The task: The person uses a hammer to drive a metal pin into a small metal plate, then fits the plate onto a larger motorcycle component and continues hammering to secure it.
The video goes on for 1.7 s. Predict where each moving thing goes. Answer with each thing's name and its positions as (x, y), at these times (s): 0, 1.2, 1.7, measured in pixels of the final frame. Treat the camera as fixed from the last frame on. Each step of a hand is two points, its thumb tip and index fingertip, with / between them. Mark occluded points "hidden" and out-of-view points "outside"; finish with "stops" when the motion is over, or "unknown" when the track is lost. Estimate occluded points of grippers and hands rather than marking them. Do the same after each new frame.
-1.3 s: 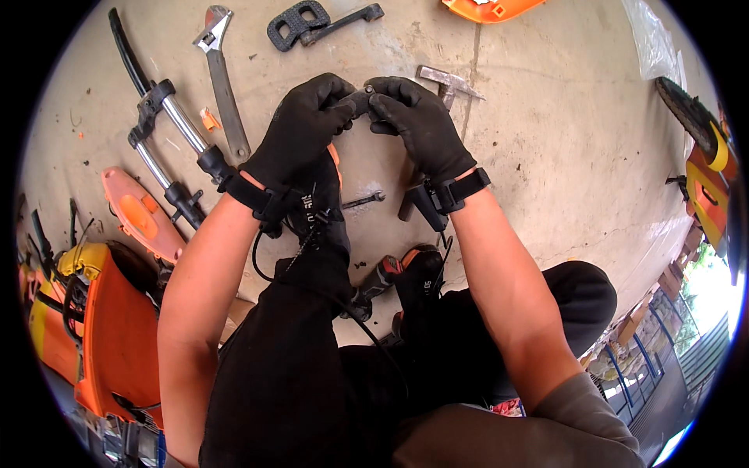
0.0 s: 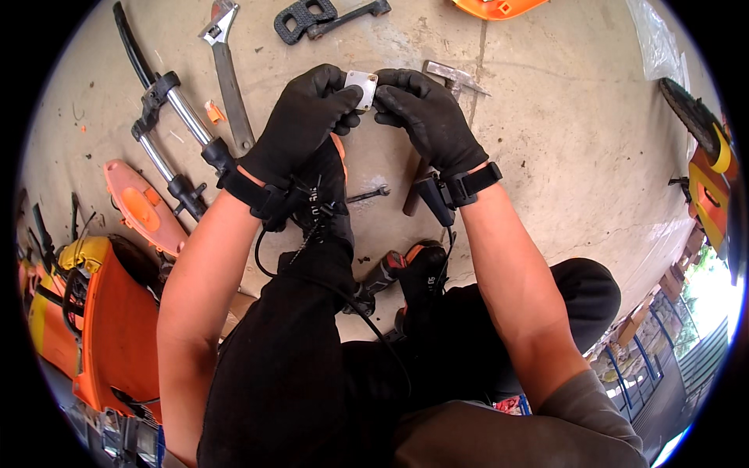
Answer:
left hand: (360, 88)/(358, 96) (363, 99)/(361, 85) (362, 98)/(363, 79)

